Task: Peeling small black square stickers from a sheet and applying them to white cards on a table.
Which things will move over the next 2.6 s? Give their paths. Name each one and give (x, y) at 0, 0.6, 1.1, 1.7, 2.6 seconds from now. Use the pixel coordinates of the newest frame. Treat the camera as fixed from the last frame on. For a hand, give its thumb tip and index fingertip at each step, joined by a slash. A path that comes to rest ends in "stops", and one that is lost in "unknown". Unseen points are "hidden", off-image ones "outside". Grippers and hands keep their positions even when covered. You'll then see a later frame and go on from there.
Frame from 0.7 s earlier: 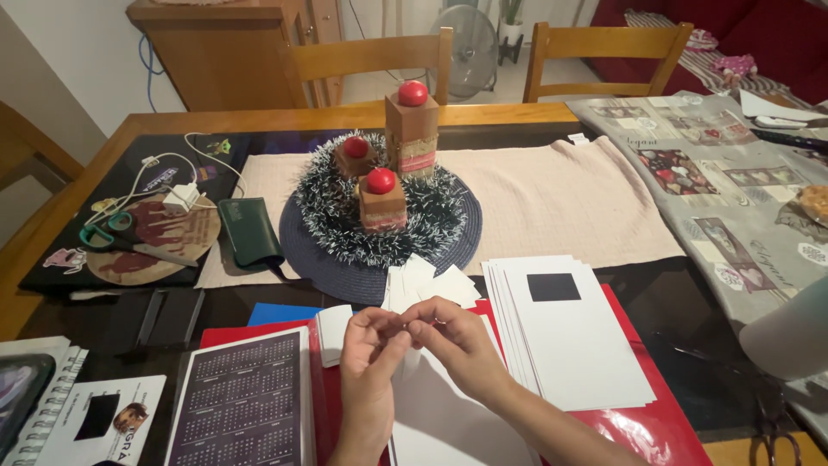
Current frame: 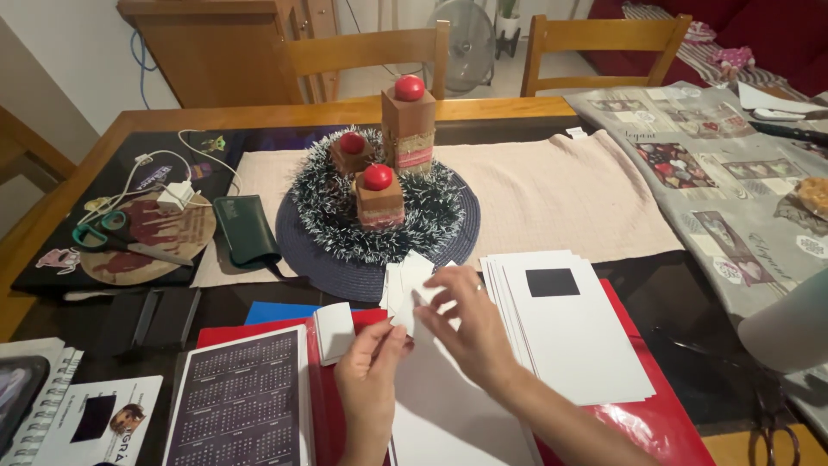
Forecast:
left hand: (400, 331)/(400, 325) (417, 344)/(406, 308) stops
right hand: (418, 311)/(423, 293) (418, 317)/(412, 308) stops

